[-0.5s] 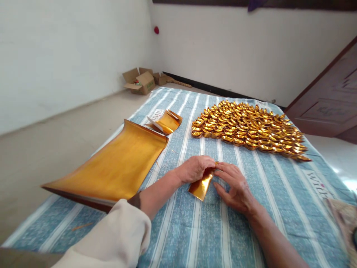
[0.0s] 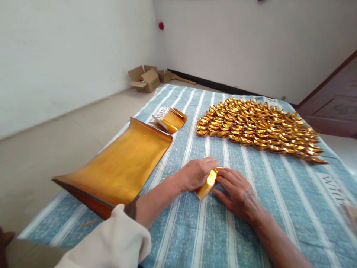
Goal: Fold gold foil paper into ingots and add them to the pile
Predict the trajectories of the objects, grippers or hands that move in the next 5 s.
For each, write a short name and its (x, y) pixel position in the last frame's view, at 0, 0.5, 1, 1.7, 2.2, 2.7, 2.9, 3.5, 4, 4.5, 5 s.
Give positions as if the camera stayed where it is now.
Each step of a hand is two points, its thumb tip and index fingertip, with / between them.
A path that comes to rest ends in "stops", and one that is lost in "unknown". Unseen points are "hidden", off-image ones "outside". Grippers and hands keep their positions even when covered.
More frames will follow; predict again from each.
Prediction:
small folded gold foil piece: (208, 183) (207, 182) (208, 177) stops
left hand: (212, 172)/(217, 175) (198, 193)/(204, 193) (197, 187)/(200, 190) (195, 180)/(194, 183) (196, 179)/(194, 183) (195, 179)/(193, 183) (195, 179)/(193, 182) (196, 179)/(193, 182) (195, 179)/(193, 182) (195, 179)/(198, 178) (195, 179)/(200, 180)
right hand: (215, 189)/(212, 178) (211, 190)/(211, 185) (213, 187)/(213, 186) (217, 184)/(211, 185) (217, 187)/(206, 181) stops

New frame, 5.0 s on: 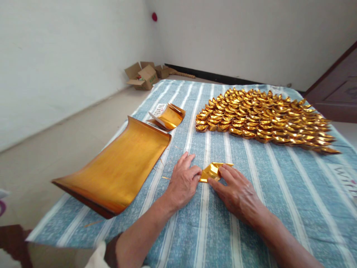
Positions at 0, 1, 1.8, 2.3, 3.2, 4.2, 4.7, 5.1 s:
left hand: (196, 176)/(201, 177) (201, 178)/(201, 178) (201, 179)/(200, 178) (196, 178)/(201, 177) (191, 177)/(202, 176) (190, 180)/(202, 176) (192, 178)/(202, 177) (186, 178)/(202, 177)
right hand: (217, 184)/(207, 178) (222, 193)/(215, 183) (220, 191)/(212, 184) stops

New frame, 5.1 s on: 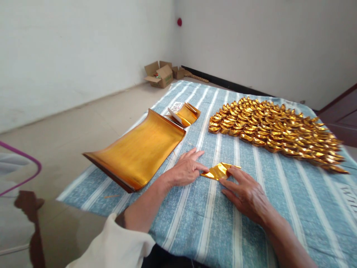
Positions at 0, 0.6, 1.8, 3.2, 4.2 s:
left hand: (195, 171)/(210, 173) (207, 176)/(209, 172) (207, 176)/(207, 172) (205, 173)/(208, 172) (209, 176)/(212, 174)
right hand: (226, 188)/(220, 182) (225, 188)/(218, 179) (224, 186)/(219, 183) (224, 180)/(221, 175) (233, 165)/(230, 160)

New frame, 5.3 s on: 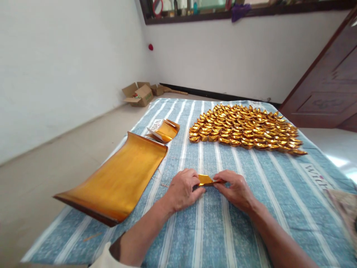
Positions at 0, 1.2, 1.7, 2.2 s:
left hand: (202, 190)/(201, 189) (200, 179)/(201, 185) stops

